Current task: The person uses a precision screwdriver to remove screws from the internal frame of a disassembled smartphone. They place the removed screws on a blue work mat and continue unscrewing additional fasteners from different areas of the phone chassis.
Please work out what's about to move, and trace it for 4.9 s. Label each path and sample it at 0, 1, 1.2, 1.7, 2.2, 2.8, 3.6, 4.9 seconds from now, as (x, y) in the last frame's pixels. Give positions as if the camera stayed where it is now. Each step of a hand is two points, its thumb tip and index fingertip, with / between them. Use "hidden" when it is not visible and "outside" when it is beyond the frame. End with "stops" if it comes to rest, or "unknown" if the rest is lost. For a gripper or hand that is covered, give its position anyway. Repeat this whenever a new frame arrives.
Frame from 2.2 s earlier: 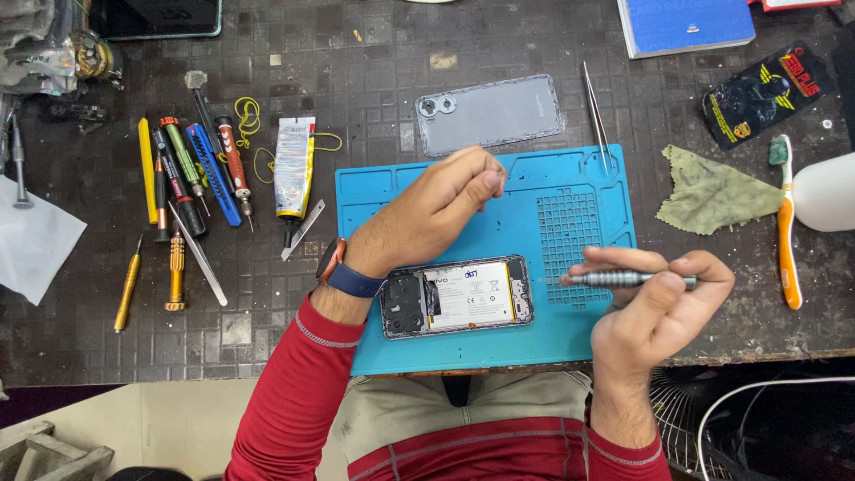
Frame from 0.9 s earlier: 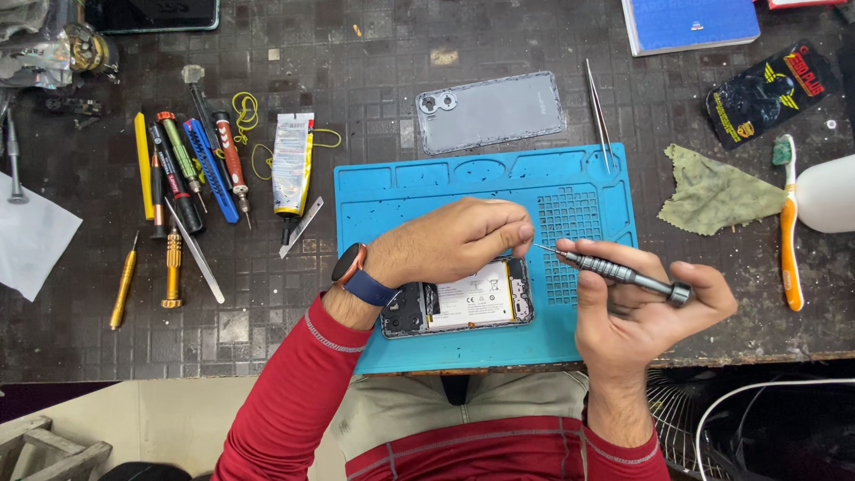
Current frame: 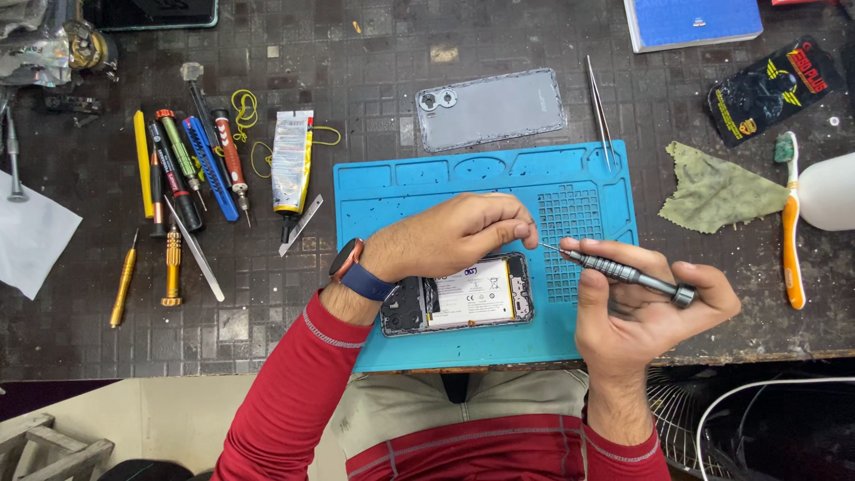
grey metal precision screwdriver: (620, 271) (607, 278) (607, 278) (622, 271) (602, 269) (620, 255) (554, 303) (593, 309)
left hand: (524, 230)/(532, 245) (527, 236)/(521, 251) (528, 236)/(523, 253) (523, 206)/(544, 237) (520, 202)/(540, 238) (504, 208)/(506, 224) (402, 260)/(367, 253) (409, 248)/(369, 251)
right hand: (587, 260)/(661, 270) (571, 266)/(644, 274) (569, 265)/(643, 270) (586, 268)/(681, 257) (566, 273)/(659, 245) (605, 256)/(702, 227) (541, 307)/(573, 263) (575, 312)/(628, 285)

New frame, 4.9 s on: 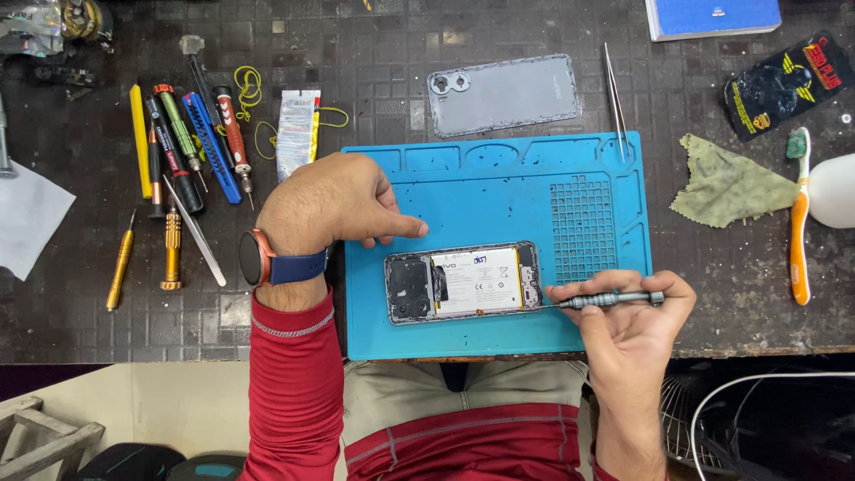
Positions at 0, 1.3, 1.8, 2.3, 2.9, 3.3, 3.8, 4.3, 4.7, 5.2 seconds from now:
grey metal precision screwdriver: (601, 301) (601, 300) (591, 322) (547, 317) (564, 314) (564, 316) (557, 316) (545, 317) (551, 321) (564, 289)
left hand: (417, 235)/(376, 237) (420, 233)/(378, 234) (421, 234)/(379, 236) (420, 234)/(378, 235) (418, 232)/(377, 233) (426, 227)/(378, 234) (430, 223)/(381, 234) (426, 223)/(381, 232) (407, 213)/(382, 231) (369, 116)/(348, 143)
right hand: (583, 303)/(639, 277) (579, 306)/(635, 281) (562, 322)/(621, 300) (545, 333)/(552, 289) (583, 338)/(569, 276) (578, 336)/(572, 276) (547, 333)/(550, 280) (553, 338)/(545, 295) (548, 334)/(546, 293) (542, 311)/(567, 236)

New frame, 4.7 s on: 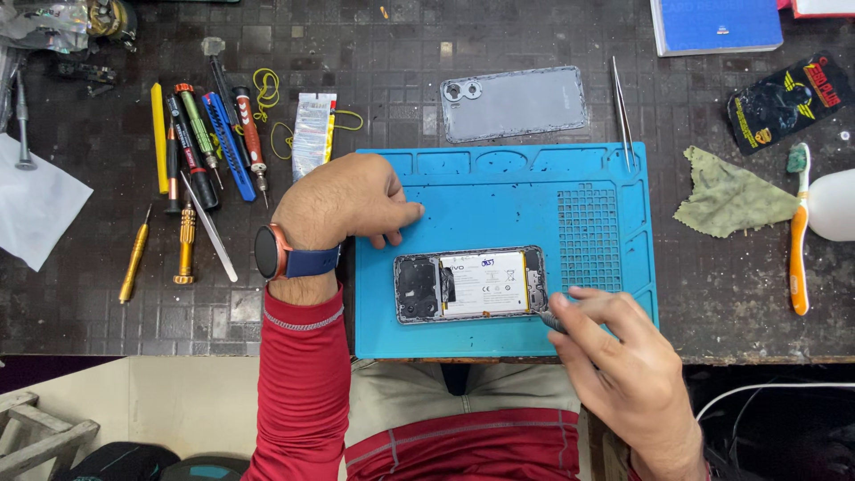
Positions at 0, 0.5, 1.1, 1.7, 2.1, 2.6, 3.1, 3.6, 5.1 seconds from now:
grey metal precision screwdriver: (556, 322) (568, 291) (528, 265) (577, 161) (570, 166) (551, 186) (552, 187) (505, 195) (479, 229)
opened smartphone with exposed battery: (470, 285) (470, 285) (475, 286) (499, 293) stops
left hand: (415, 215)/(390, 232) (383, 119)/(361, 144) (402, 113)/(379, 137) (411, 112)/(389, 135) (421, 118)/(399, 138) (425, 121)/(404, 142) (427, 122)/(405, 142) (428, 124)/(406, 144) (431, 131)/(412, 149)
right hand: (553, 335)/(552, 293) (546, 313)/(573, 239) (517, 327)/(515, 248) (594, 183)/(576, 175) (573, 172)/(569, 158) (542, 200)/(541, 182) (549, 197)/(547, 183) (497, 209)/(515, 141) (464, 249)/(485, 191)

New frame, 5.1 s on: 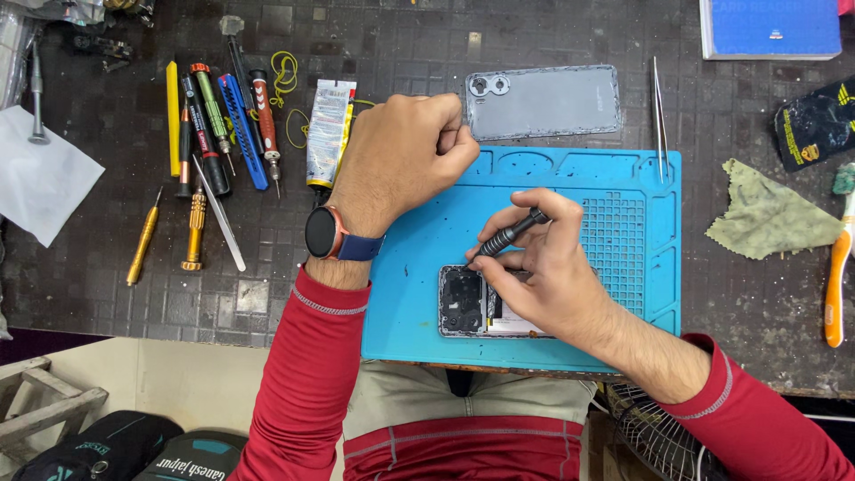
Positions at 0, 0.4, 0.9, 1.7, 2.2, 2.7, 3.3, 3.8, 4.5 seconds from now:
grey metal precision screwdriver: (505, 238) (508, 236) (575, 180) (577, 183) (577, 183) (577, 193) (494, 263) (484, 266) hidden
left hand: (463, 130)/(441, 147) (482, 152)/(457, 161) (492, 229)/(503, 210) (498, 223)/(500, 212) (497, 223)/(502, 211) (495, 223)/(502, 211) (467, 206)/(498, 198) stops
right hand: (487, 256)/(516, 199) (490, 254)/(524, 197) (541, 195)/(606, 136) (542, 196)/(605, 139) (544, 198)/(604, 140) (538, 206)/(608, 158) (486, 280)/(501, 231) (483, 284)/(486, 241) (476, 286)/(471, 261)

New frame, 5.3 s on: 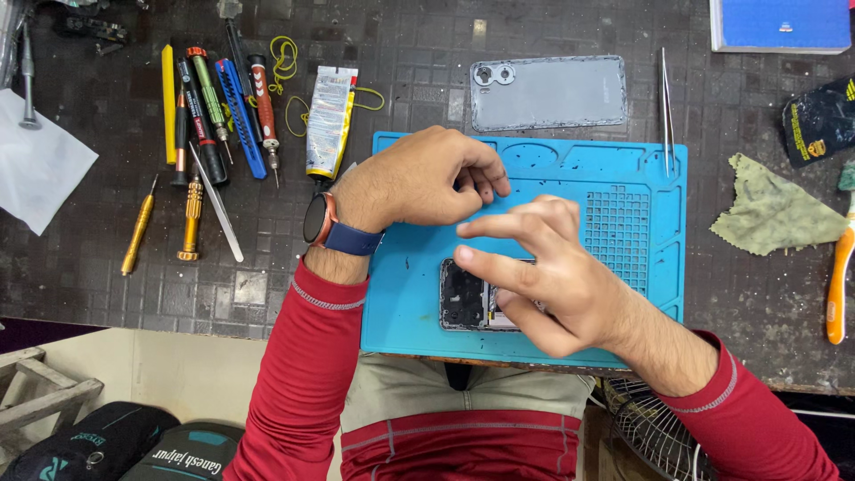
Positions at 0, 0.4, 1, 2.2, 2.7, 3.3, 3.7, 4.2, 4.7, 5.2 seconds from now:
grey metal precision screwdriver: hidden hidden hidden (544, 230) (535, 233) (664, 152) (670, 124) (580, 159) (593, 152) (594, 154)
left hand: (474, 200)/(497, 190) (473, 197)/(501, 191) (472, 198)/(500, 192) (486, 262)/(491, 200) (489, 260)/(491, 204) (505, 233)/(493, 197) (505, 182)/(512, 153) (509, 183)/(517, 153) (513, 179)/(515, 159) (514, 181)/(512, 168)
right hand: (512, 295)/(465, 257) (502, 281)/(462, 251) (485, 279)/(465, 250) (516, 255)/(522, 226) (509, 256)/(529, 247) (658, 138)/(631, 123) (657, 128)/(673, 105) (568, 167)/(574, 145) (591, 151)/(611, 133) (593, 145)/(616, 132)

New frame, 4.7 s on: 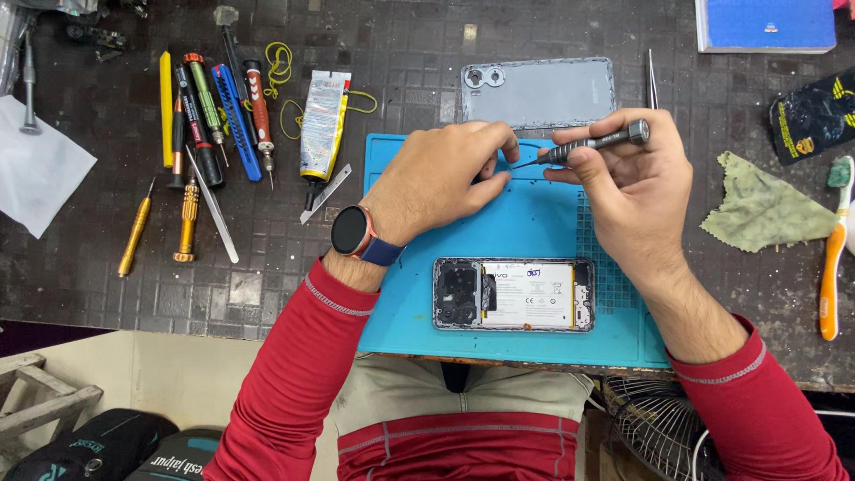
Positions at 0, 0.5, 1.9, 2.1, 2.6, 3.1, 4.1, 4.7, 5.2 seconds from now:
grey metal precision screwdriver: (583, 147) (583, 149) (582, 150) (583, 149) (585, 150) (500, 268) (492, 262) (470, 314) hidden
left hand: (505, 175)/(506, 156) (506, 178)/(504, 164) (511, 187)/(504, 174) (511, 187)/(506, 174) (495, 192)/(515, 161) (485, 184)/(502, 164) stops
right hand: (580, 146)/(599, 128) (582, 140)/(604, 127) (580, 142)/(602, 128) (578, 144)/(600, 128) (584, 144)/(609, 119) (503, 287)/(495, 222) (489, 285)/(492, 228) (482, 352)/(447, 322) (503, 335)/(448, 329)

